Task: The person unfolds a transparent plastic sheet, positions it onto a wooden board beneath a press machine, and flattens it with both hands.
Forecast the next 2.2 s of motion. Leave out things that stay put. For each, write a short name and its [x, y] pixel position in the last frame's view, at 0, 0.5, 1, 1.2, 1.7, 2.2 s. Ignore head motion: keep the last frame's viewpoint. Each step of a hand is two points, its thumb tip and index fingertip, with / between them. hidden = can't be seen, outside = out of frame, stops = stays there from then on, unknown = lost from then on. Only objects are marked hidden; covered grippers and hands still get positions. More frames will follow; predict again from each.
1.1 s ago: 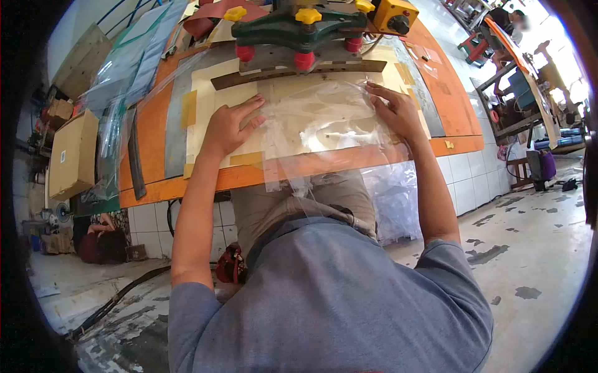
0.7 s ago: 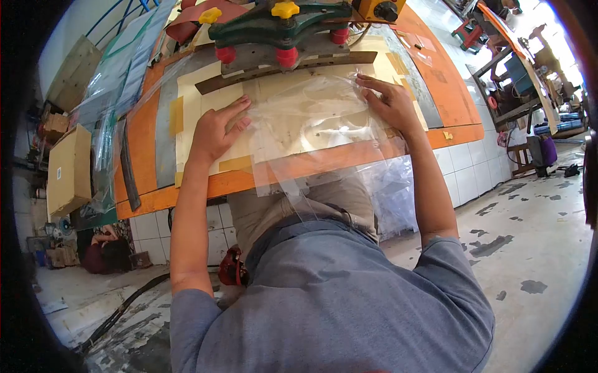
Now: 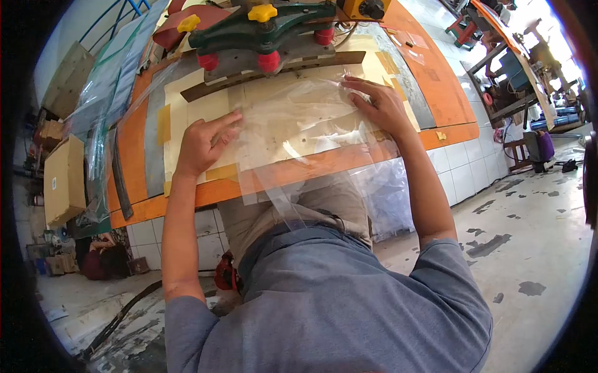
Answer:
left hand: [236, 134]/[238, 118] [249, 142]/[241, 117] stops
right hand: [352, 96]/[347, 85] [352, 97]/[348, 87] [343, 110]/[349, 89] stops

